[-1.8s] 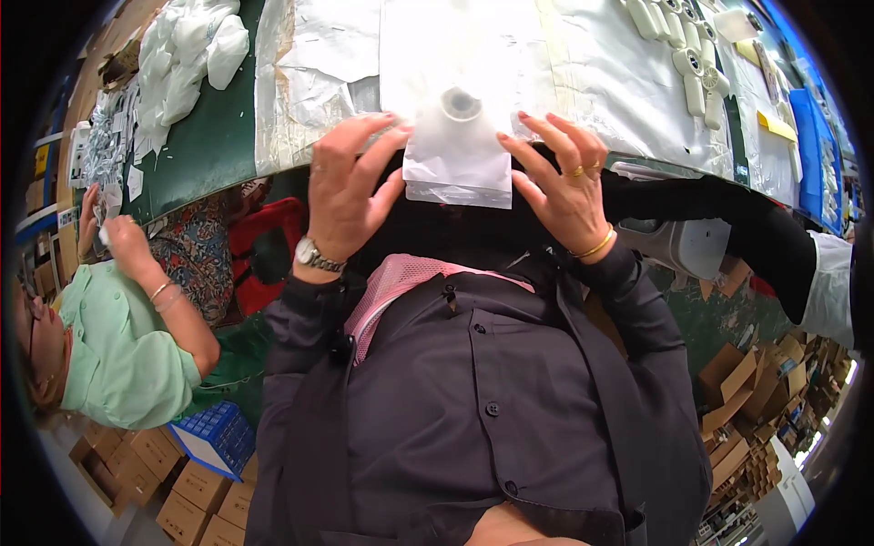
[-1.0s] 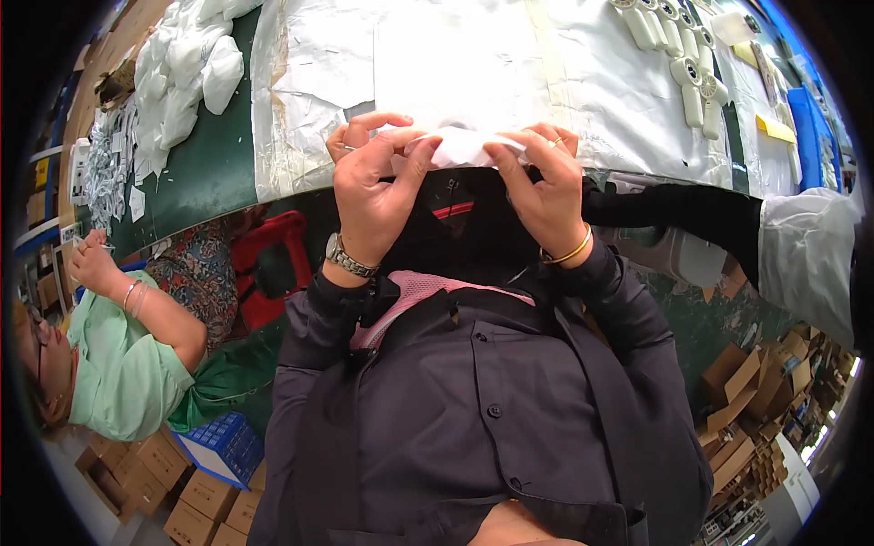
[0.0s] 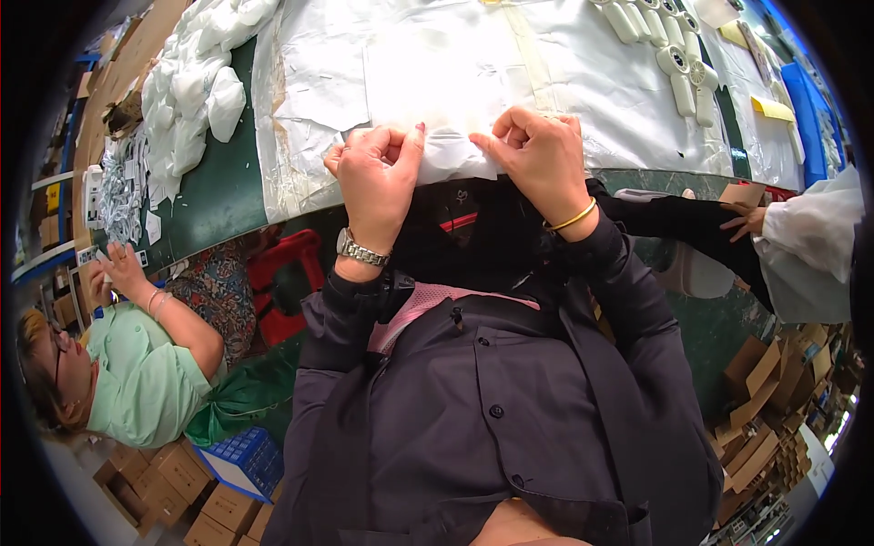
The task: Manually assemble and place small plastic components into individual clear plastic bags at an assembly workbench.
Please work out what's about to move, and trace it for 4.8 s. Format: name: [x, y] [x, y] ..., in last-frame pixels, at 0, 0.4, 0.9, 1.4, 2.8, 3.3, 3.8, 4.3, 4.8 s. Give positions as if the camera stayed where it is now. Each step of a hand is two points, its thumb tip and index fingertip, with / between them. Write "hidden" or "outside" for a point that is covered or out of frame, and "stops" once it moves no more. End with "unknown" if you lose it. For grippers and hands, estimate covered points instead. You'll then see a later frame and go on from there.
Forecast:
white mini fan in a frosted bag: [448, 131] [441, 131] [441, 129] [320, 102] [211, 178] stops
white handheld mini fan: [679, 76] [679, 76] [679, 76] [679, 76] [653, 85] [465, 193] [475, 152] [471, 143] [473, 144]
left hand: [426, 130]/[413, 148] [405, 116]/[373, 109] [460, 150]/[435, 113] [340, 124]/[309, 110] [370, 163]/[357, 141] [439, 177]/[487, 171] [449, 175]/[464, 144] [432, 158]/[426, 145] [434, 147]/[427, 146]
right hand: [483, 134]/[504, 136] [505, 155]/[511, 147] [573, 184]/[575, 175] [641, 186]/[655, 158] [673, 106]/[680, 96] [500, 196]/[496, 147] [485, 200]/[486, 150] [481, 188]/[495, 146] [482, 189]/[510, 150]

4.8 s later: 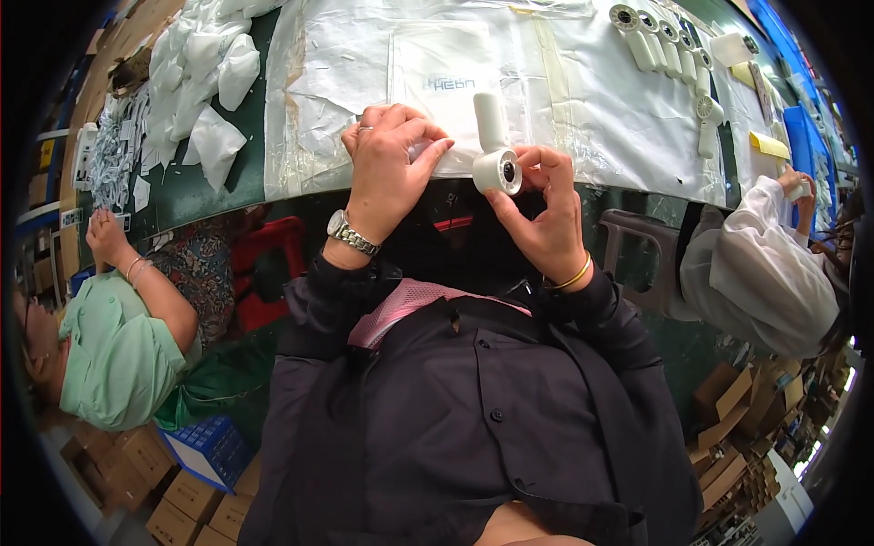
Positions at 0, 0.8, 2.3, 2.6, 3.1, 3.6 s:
white handheld mini fan: [493, 145] [478, 185] [466, 127] [460, 90] stops
frosted plastic bag with logo: [441, 93] [448, 95] [450, 113] [458, 104] [471, 112] [463, 114]
left hand: [447, 143]/[440, 141] [454, 142]/[451, 133] [460, 194]/[473, 201] [470, 195]/[477, 202] [439, 174]/[442, 177] [440, 185]/[441, 199]
right hand: [490, 190]/[523, 156] [482, 219]/[494, 155] [469, 154]/[483, 110] [481, 119]/[482, 78] [515, 163]/[529, 130] [517, 170]/[524, 147]

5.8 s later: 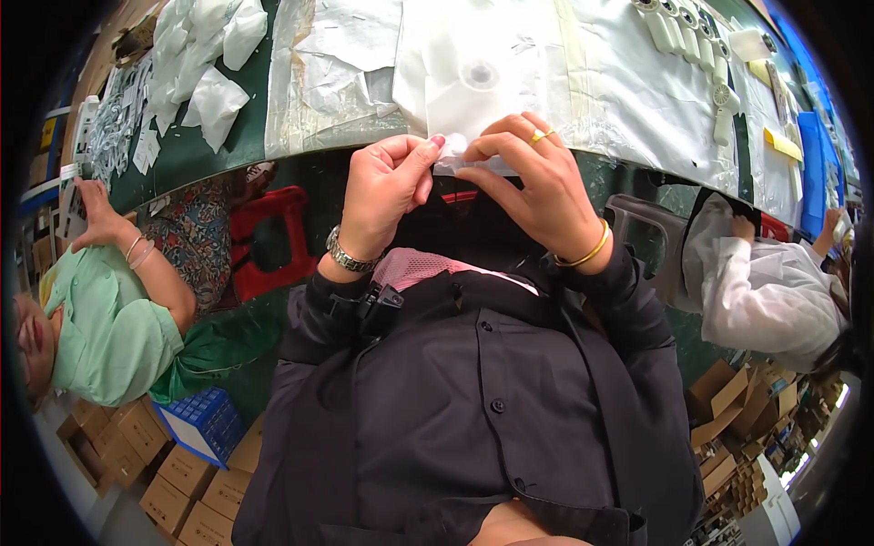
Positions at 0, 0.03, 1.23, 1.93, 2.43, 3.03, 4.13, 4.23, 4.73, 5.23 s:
white handheld mini fan: [467, 68] [467, 68] [468, 91] [465, 93] [463, 92] [465, 93] hidden hidden hidden hidden
frosted plastic bag with logo: [467, 96] [467, 95] [461, 123] [459, 107] [466, 85] [466, 85] [452, 61] [405, 35] [264, 70] [246, 69]
left hand: [439, 139]/[444, 161] [439, 139]/[444, 162] [403, 171]/[406, 187] [429, 153]/[443, 135] [437, 98]/[430, 105] [440, 91]/[427, 106] [467, 88]/[423, 48] [419, 66]/[380, 40] [272, 94]/[242, 70] [252, 83]/[215, 66]
right hand: [474, 172]/[487, 158] [470, 172]/[482, 157] [596, 171]/[596, 157] [501, 159]/[490, 144] [502, 99]/[508, 113] [493, 95]/[505, 109] [505, 101]/[507, 96] [506, 100]/[508, 96] [518, 107]/[520, 100] [687, 124]/[702, 119]

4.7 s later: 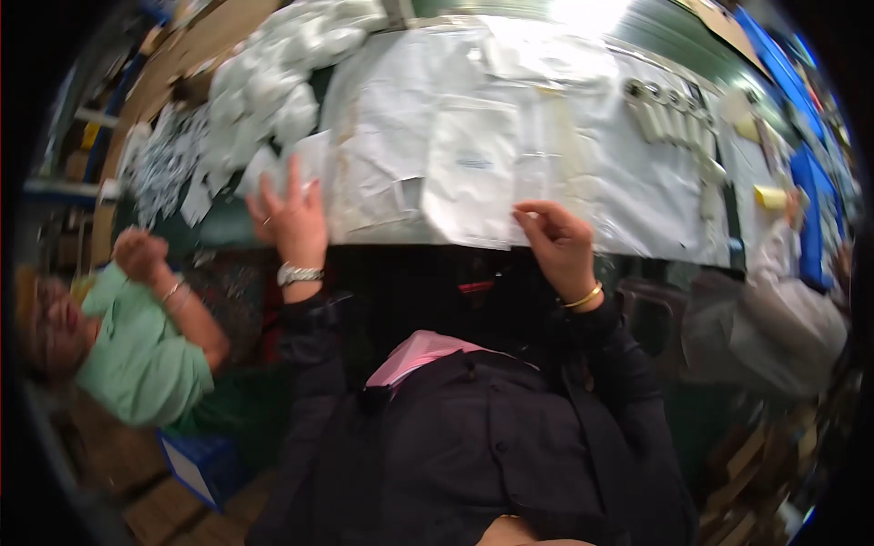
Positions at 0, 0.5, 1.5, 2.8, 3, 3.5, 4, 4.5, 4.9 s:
white handheld mini fan: [712, 186] [712, 186] [489, 280] [509, 198] [508, 222] [487, 230] [483, 253] [485, 247] [488, 221]
left hand: [316, 183]/[292, 156] [299, 168]/[267, 146] [484, 249]/[522, 249] [446, 219]/[432, 189] [440, 220]/[432, 201] [458, 223]/[455, 213] [459, 204]/[454, 203] [468, 212]/[468, 204] [460, 220]/[447, 191]
right hand: [523, 212]/[525, 206] [672, 206]/[686, 198] [528, 274]/[520, 241] [499, 240]/[514, 200] [504, 266]/[513, 226] [486, 272]/[494, 232] [489, 290]/[489, 252] [483, 281]/[493, 224] [487, 260]/[501, 208]

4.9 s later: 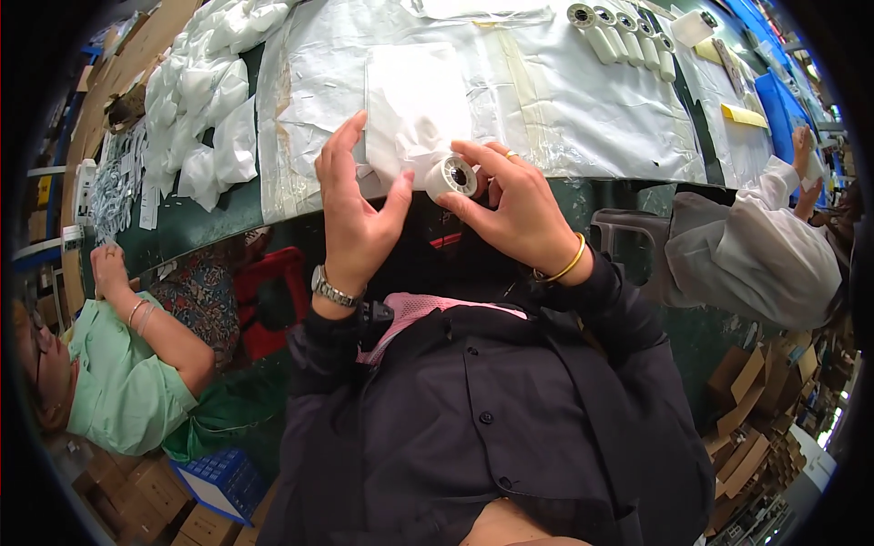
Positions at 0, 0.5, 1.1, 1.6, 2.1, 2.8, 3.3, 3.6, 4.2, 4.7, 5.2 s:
white handheld mini fan: [444, 164] [452, 164] [434, 136] [422, 91] [417, 95] [424, 98] [430, 91] [422, 100] [427, 107] [435, 97] [423, 102]
frosted plastic bag with logo: [417, 116] [412, 113] [415, 132] [409, 109] [406, 119] [413, 124] [430, 127] [424, 135] [430, 138] [432, 119] [417, 119]
left hand: [410, 164]/[391, 135] [422, 176]/[413, 156] [432, 193]/[443, 182] [396, 151]/[403, 157] [386, 164]/[398, 169] [386, 180]/[396, 196] [415, 195]/[422, 205] [413, 205]/[421, 210] [410, 184]/[413, 200] [405, 181]/[415, 201] [375, 172]/[375, 194]
right hand: [448, 202]/[453, 145] [449, 201]/[458, 148] [442, 166]/[456, 119] [436, 146]/[433, 122] [451, 163]/[457, 137] [451, 173]/[457, 150] [492, 180]/[488, 174] [486, 175]/[486, 183] [469, 192]/[475, 185] [419, 199]/[426, 191] [399, 205]/[411, 194]

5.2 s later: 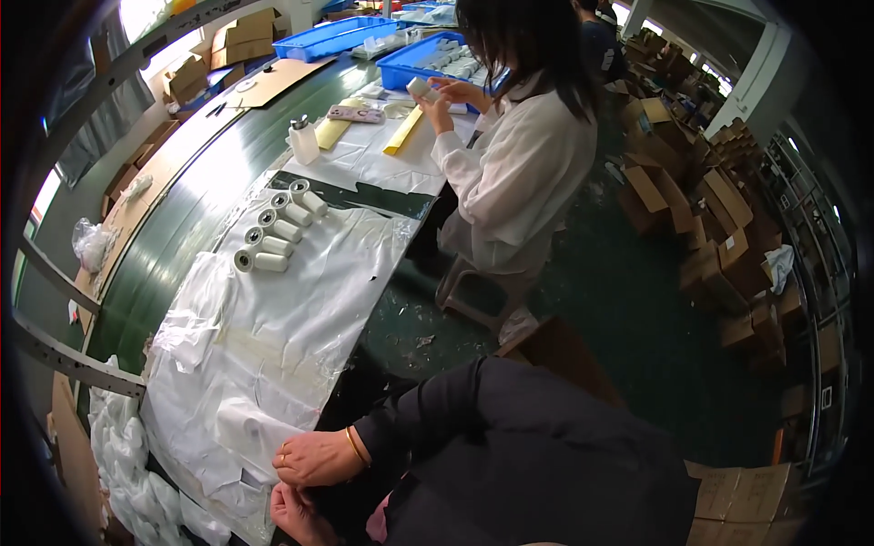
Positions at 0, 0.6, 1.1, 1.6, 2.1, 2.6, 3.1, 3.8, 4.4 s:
white handheld mini fan: [246, 423] [254, 428] [255, 439] [254, 436] [262, 439] [265, 441] hidden hidden hidden
frosted plastic bag with logo: [255, 434] [273, 443] [275, 452] [253, 442] [253, 439] [251, 439] [246, 436] outside outside
left hand: [276, 478]/[291, 488] [285, 487]/[294, 493] [289, 498]/[276, 492] [272, 466]/[270, 468] [254, 452]/[261, 460] [252, 451]/[254, 462] [277, 430]/[234, 433] outside [250, 487]/[224, 480]
right hand: [302, 486]/[300, 474] [318, 351]/[316, 350] [325, 431]/[296, 434] [288, 436]/[284, 436] [264, 419]/[289, 413] [270, 422]/[283, 412] [279, 412]/[277, 406] [281, 411]/[280, 406] [285, 423]/[283, 422]

